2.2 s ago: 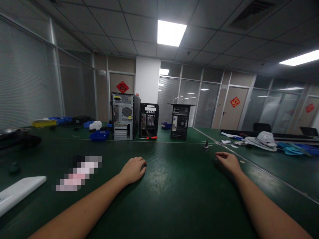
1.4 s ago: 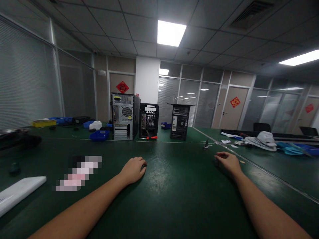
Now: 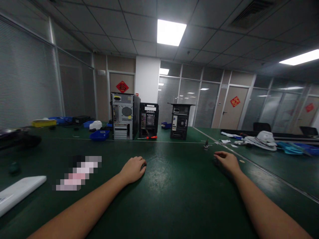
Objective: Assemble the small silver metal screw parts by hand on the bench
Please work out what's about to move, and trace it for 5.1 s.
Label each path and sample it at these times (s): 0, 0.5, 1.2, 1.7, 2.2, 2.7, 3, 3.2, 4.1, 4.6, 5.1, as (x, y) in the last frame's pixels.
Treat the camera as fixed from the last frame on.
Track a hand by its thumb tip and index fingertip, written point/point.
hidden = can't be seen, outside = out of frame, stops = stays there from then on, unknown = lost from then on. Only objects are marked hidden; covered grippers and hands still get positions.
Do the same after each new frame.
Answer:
short silver metal nut: (216, 161) (216, 161) (216, 161) (216, 161) (216, 161) (216, 161) (216, 161) (216, 161) (216, 161) (218, 159) (193, 154)
right hand: (216, 156)/(215, 154) (215, 156)/(215, 154) (215, 156)/(214, 155) (215, 157)/(214, 155) (217, 156)/(214, 153) (216, 157)/(214, 154) (216, 157)/(213, 154) (216, 157)/(213, 154) (216, 156)/(216, 153) (215, 161)/(216, 154) (193, 158)/(193, 153)

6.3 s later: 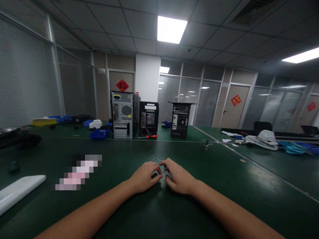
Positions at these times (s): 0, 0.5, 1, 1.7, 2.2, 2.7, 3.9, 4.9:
short silver metal nut: (166, 169) (163, 173) (179, 154) (204, 158) (219, 161) (219, 161) (219, 161) (164, 174)
small silver metal screw part: (156, 173) (156, 175) (148, 168) hidden hidden hidden hidden (158, 174)
left hand: (162, 177)/(161, 176) (163, 177)/(160, 180) (154, 168)/(151, 170) (144, 166)/(143, 166) (144, 166)/(143, 166) (144, 166)/(143, 166) (144, 166)/(143, 166) (161, 176)/(160, 176)
right hand: (167, 177)/(160, 166) (163, 181)/(157, 170) (178, 159)/(178, 157) (214, 151)/(215, 155) (221, 152)/(220, 151) (220, 154)/(219, 153) (215, 156)/(218, 158) (167, 180)/(160, 168)

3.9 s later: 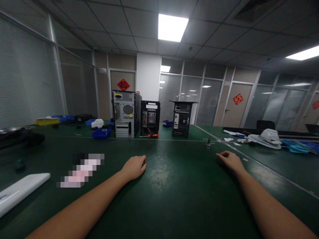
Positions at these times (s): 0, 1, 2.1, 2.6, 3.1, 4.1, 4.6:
short silver metal nut: (220, 159) (167, 172) (169, 169) (208, 154) (214, 157) (216, 159) (216, 159)
small silver metal screw part: hidden (161, 172) (160, 173) (143, 161) (145, 162) stops
left hand: (147, 165)/(146, 164) (164, 175)/(162, 174) (167, 174)/(165, 178) (147, 161)/(148, 159) (148, 163)/(149, 162) (148, 163)/(149, 163) (148, 164)/(149, 164)
right hand: (217, 155)/(220, 157) (169, 178)/(163, 166) (169, 174)/(162, 168) (207, 153)/(204, 153) (212, 152)/(211, 151) (217, 156)/(217, 154) (217, 155)/(216, 152)

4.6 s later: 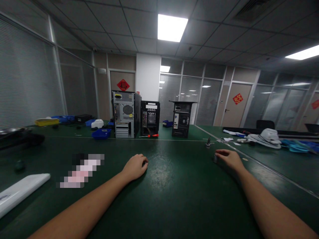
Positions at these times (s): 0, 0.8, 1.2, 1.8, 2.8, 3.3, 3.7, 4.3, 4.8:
short silver metal nut: (216, 159) (216, 159) (216, 159) (216, 159) (185, 160) (170, 166) (169, 165) (167, 169) (203, 153)
small silver metal screw part: (145, 163) (144, 163) (144, 163) (144, 163) (149, 167) (155, 171) (156, 172) (161, 171) (146, 164)
left hand: (148, 164)/(149, 164) (148, 164)/(149, 164) (148, 164)/(149, 164) (149, 164)/(149, 164) (153, 168)/(154, 167) (161, 172)/(160, 173) (163, 173)/(162, 175) (165, 174)/(165, 179) (152, 163)/(151, 165)
right hand: (217, 155)/(216, 152) (215, 154)/(215, 153) (216, 154)/(216, 154) (215, 154)/(215, 154) (186, 165)/(181, 153) (172, 172)/(164, 161) (170, 169)/(162, 162) (166, 175)/(161, 170) (202, 156)/(200, 154)

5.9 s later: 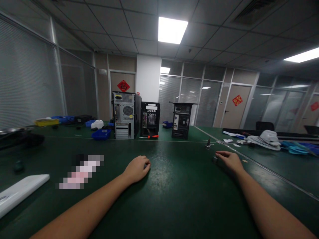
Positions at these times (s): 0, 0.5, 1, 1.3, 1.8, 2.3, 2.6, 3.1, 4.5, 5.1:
short silver metal nut: (215, 159) (215, 159) (215, 159) (215, 159) (215, 159) (209, 156) (185, 158) (168, 170) (177, 159) (209, 155)
small silver metal screw part: (146, 165) (146, 166) (146, 166) (146, 166) (146, 166) (147, 167) (152, 170) (157, 172) (155, 172) (148, 166)
left hand: (151, 165)/(151, 167) (151, 165)/(151, 167) (151, 165)/(151, 167) (151, 166)/(151, 168) (151, 166)/(151, 168) (152, 167)/(152, 169) (157, 171)/(158, 170) (162, 172)/(161, 174) (162, 173)/(164, 176) (151, 166)/(153, 167)
right hand: (217, 155)/(217, 153) (216, 156)/(215, 155) (216, 155)/(216, 151) (216, 155)/(216, 152) (214, 156)/(214, 155) (208, 159)/(206, 153) (187, 163)/(182, 154) (170, 177)/(162, 165) (175, 162)/(171, 156) (209, 154)/(206, 151)

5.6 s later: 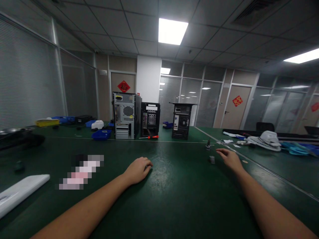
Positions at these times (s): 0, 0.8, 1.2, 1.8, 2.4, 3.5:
short silver metal nut: (212, 159) (212, 159) (212, 159) (212, 159) (184, 162) (167, 172)
small silver metal screw part: (148, 166) (147, 167) (148, 167) (148, 166) (152, 171) (159, 173)
left hand: (151, 167)/(153, 168) (151, 168)/(153, 168) (151, 167)/(153, 168) (151, 167)/(153, 168) (157, 172)/(158, 172) (164, 175)/(162, 181)
right hand: (218, 152)/(216, 151) (214, 155)/(210, 152) (213, 154)/(211, 152) (210, 157)/(212, 157) (184, 168)/(182, 159) (163, 177)/(157, 168)

